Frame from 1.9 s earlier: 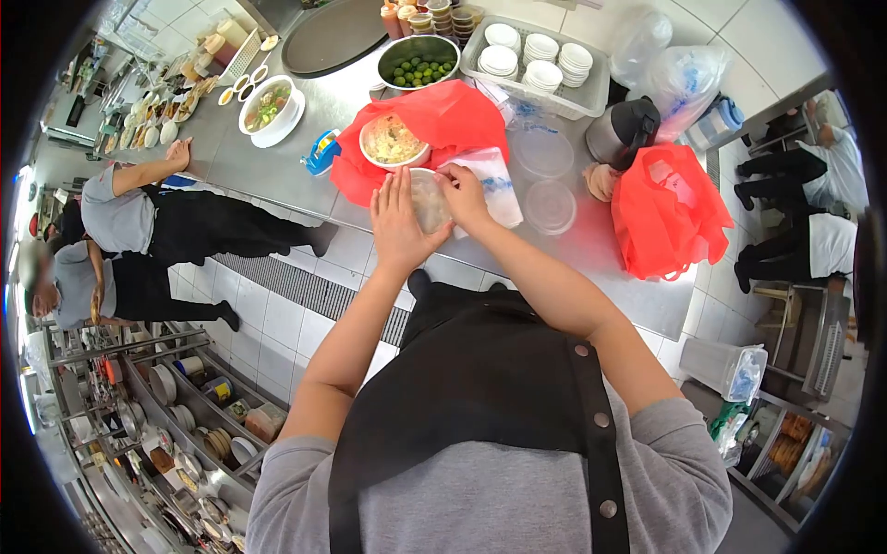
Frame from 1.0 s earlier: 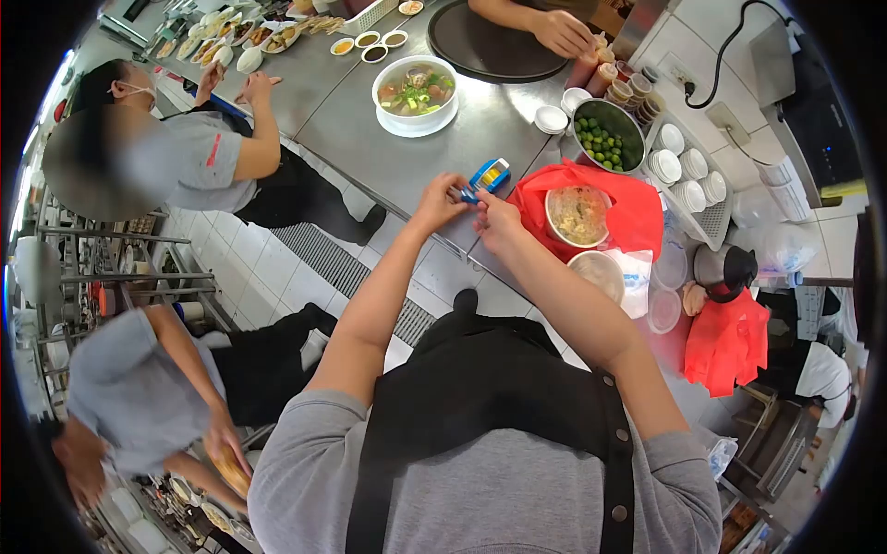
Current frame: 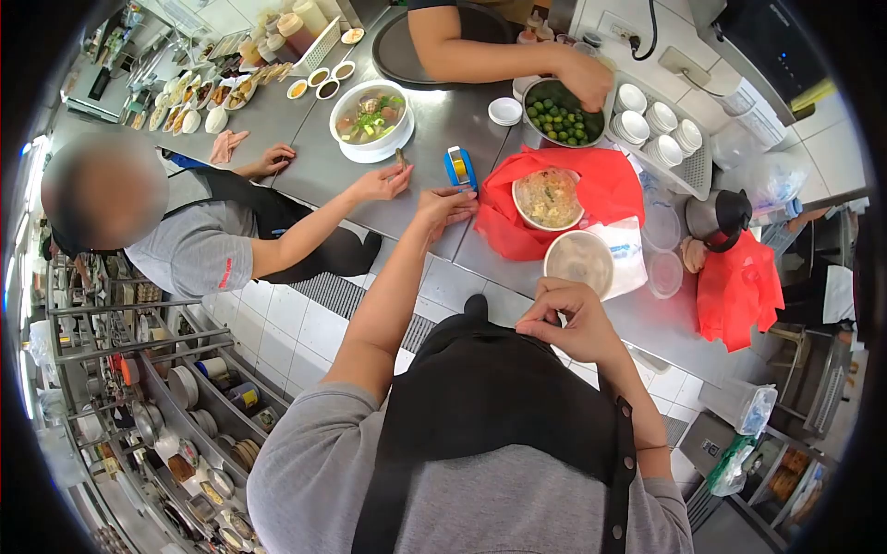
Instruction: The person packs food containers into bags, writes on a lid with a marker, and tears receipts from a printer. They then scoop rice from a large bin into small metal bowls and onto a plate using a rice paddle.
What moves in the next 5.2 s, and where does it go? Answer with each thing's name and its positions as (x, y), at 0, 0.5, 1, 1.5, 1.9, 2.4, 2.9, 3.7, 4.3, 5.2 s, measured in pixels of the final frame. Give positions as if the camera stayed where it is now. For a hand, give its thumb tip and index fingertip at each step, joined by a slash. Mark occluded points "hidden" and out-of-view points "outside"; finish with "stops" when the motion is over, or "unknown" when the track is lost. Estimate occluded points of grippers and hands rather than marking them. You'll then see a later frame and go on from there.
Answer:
round paper food tub with clear lid: (578, 265) (578, 265) (578, 265) (547, 275) (548, 275) (573, 284) (586, 274) (630, 289) stops
strip of clear tape: (496, 270) (544, 266) (572, 264) (546, 274) hidden hidden hidden hidden hidden hidden
black marker pen: hidden hidden hidden hidden hidden hidden hidden (673, 295) (619, 273) (614, 282)
left hand: (472, 194)/(468, 192) (459, 192)/(447, 178) (508, 266)/(492, 262) (517, 270)/(501, 260) (501, 272)/(491, 270) (552, 290)/(546, 272) (565, 287)/(561, 277) (650, 309)/(667, 293) (560, 270)/(545, 289) (577, 286)/(563, 309)
right hand: (521, 332)/(524, 328) (586, 317)/(592, 318) (626, 268)/(645, 268) (582, 279)/(583, 276) (595, 271)/(593, 271) (593, 286)/(587, 270) (740, 147)/(754, 129) (661, 284)/(650, 279) (619, 249)/(609, 266) (591, 271)/(608, 281)

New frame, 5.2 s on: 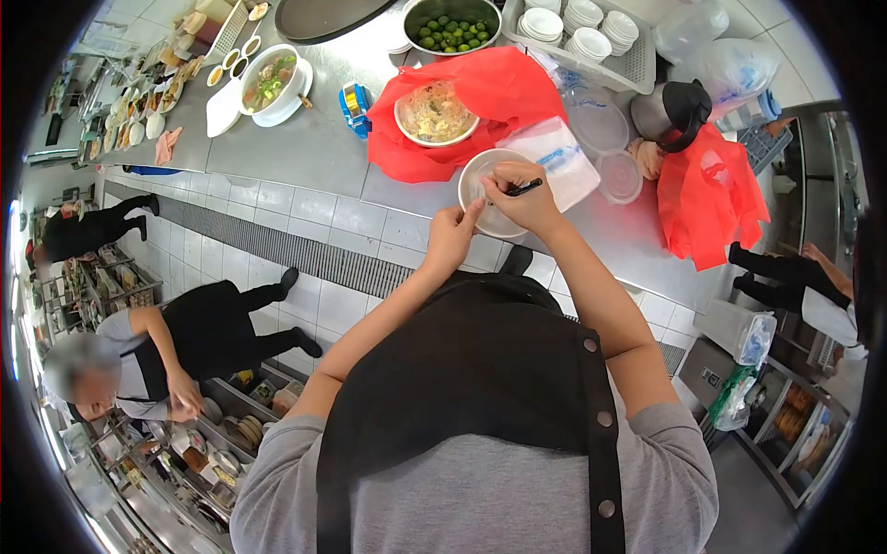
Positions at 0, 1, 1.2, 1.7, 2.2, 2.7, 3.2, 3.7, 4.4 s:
black marker pen: (520, 190) (518, 187) (526, 181) (528, 182) (531, 179) (534, 177) (532, 176) (540, 174) (583, 162)
left hand: (481, 201)/(476, 230) (481, 199)/(475, 232) (482, 201)/(475, 231) (483, 200)/(477, 231) (483, 199)/(480, 228) (483, 200)/(477, 230) (483, 200)/(477, 231) (482, 198)/(475, 233) (445, 197)/(445, 205)
right hand: (487, 181)/(512, 190) (493, 174)/(519, 183) (497, 170)/(522, 181) (503, 169)/(529, 180) (507, 164)/(532, 175) (513, 160)/(531, 171) (513, 161)/(530, 170) (522, 151)/(541, 169) (548, 135)/(560, 160)

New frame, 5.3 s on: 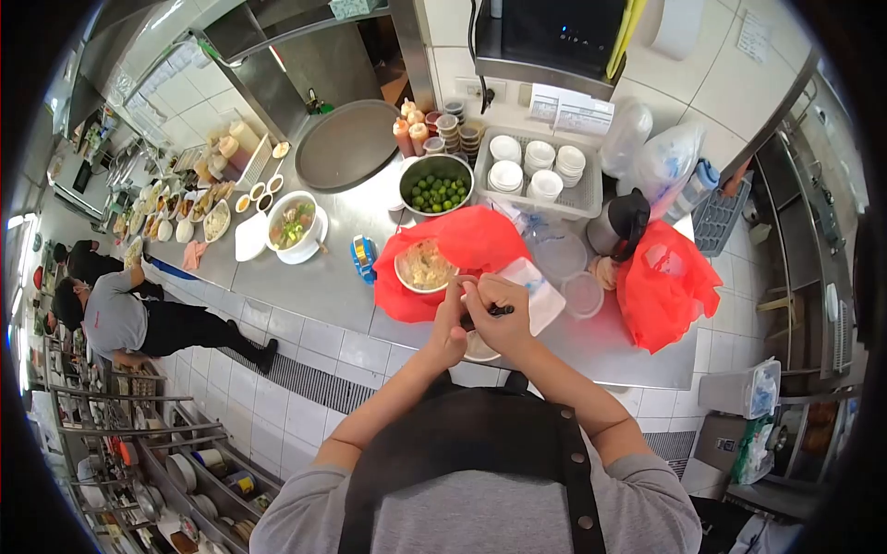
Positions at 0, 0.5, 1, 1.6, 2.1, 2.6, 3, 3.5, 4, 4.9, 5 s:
black marker pen: (488, 313) (465, 150) hidden hidden hidden hidden hidden hidden hidden hidden hidden
white printed order ticket: hidden hidden hidden outside (356, 270) (241, 495) outside outside hidden hidden hidden
white printed order ticket: hidden hidden hidden hidden (416, 299) (285, 503) (245, 544) outside outside hidden hidden
white printed order ticket: hidden outside outside (524, 148) (467, 347) (333, 451) outside outside outside hidden hidden
left hand: (454, 331)/(473, 281) (477, 141)/(476, 127) (495, 31)/(481, 21) (488, 33)/(418, 24) (384, 275)/(394, 254) (244, 494)/(246, 483) outside outside unknown
right hand: (468, 284)/(488, 307) (541, 127)/(559, 119) outside outside (500, 326)/(475, 277) (348, 431)/(340, 440) (253, 539)/(253, 537) (225, 553)/(224, 550) outside unknown

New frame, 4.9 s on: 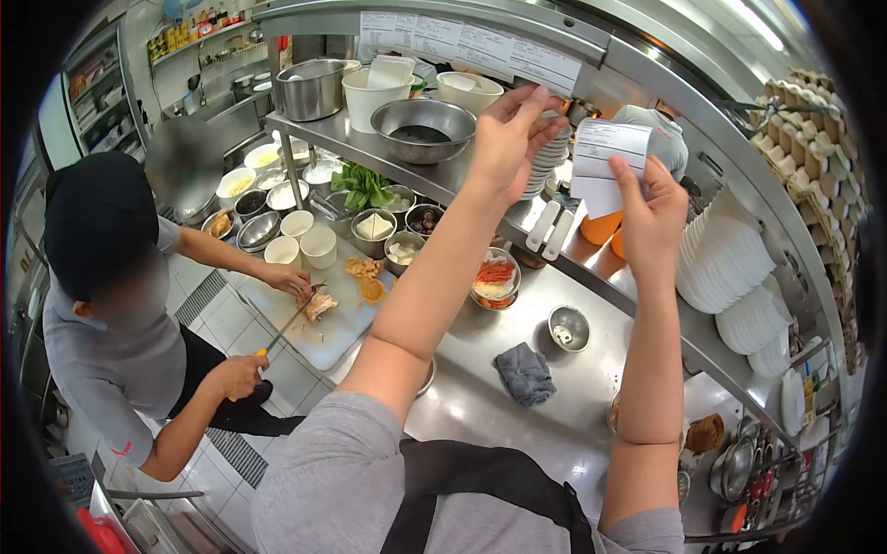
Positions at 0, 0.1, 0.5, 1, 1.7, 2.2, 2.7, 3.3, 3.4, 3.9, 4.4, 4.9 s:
white printed order ticket: (545, 66) (542, 66) (494, 56) (521, 61) (521, 61) hidden hidden hidden hidden hidden hidden hidden
white printed order ticket: (611, 150) (619, 144) (562, 74) (545, 76) (621, 226) (725, 513) hidden hidden hidden hidden hidden hidden
white printed order ticket: (600, 198) (610, 192) (562, 141) (529, 126) (618, 270) (722, 520) hidden hidden hidden hidden hidden hidden
left hand: (546, 96)/(540, 94) (544, 85)/(545, 92) (508, 66)/(512, 83) (482, 68)/(505, 74) (547, 189)/(550, 170) (712, 517)/(732, 486) unknown
right hand: (616, 163)/(614, 163) (626, 155)/(621, 157) (571, 112)/(569, 105) (558, 93)/(547, 94) (630, 257)/(626, 244) (711, 524)/(722, 533) unknown

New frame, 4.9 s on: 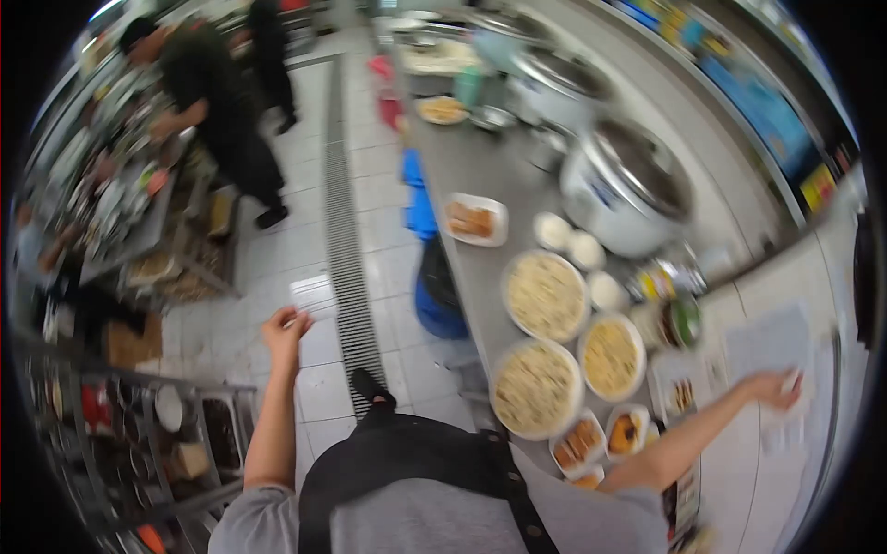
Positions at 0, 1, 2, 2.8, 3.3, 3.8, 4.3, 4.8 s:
white printed order ticket: (313, 296) (152, 164) (277, 57) (179, 18) (153, 28) (153, 28) (141, 39) (138, 40)
white printed order ticket: hidden hidden hidden hidden (144, 33) (135, 43) (129, 51) (127, 51)
left hand: (302, 313)/(298, 310) (153, 179)/(151, 175) (245, 199)/(241, 205) (247, 68)/(244, 73) (154, 41)/(150, 44) (132, 49)/(131, 50) (127, 56)/(125, 57) (126, 58)/(124, 58)
right hand: (794, 364)/(796, 374) (163, 153)/(159, 152) (284, 51)/(284, 51) (182, 18)/(180, 19) (153, 33)/(152, 34) (152, 33)/(151, 34) (140, 46)/(140, 47) (135, 44)/(135, 46)

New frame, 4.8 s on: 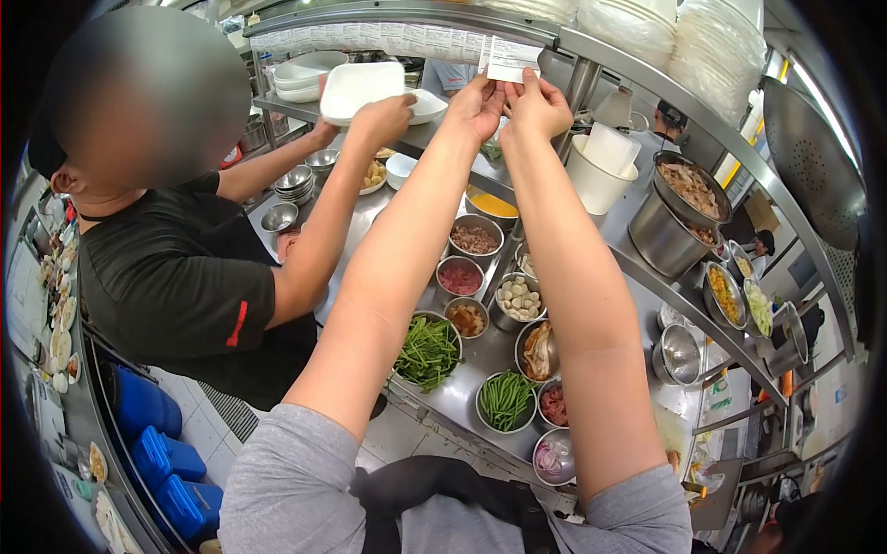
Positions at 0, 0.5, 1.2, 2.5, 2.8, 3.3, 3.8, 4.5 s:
left hand: (487, 71)/(495, 70) (487, 103)/(492, 101) (195, 490)/(197, 476) (108, 330)/(109, 331) (98, 257)/(99, 261) (107, 275)/(107, 283) (114, 263)/(115, 270) (125, 263)/(126, 270)
right hand: (527, 70)/(530, 77) (504, 109)/(526, 111) (341, 509)/(345, 504) (147, 255)/(154, 258) (172, 189)/(177, 194) (203, 188)/(206, 191) (201, 185)/(203, 187) (187, 192)/(189, 195)

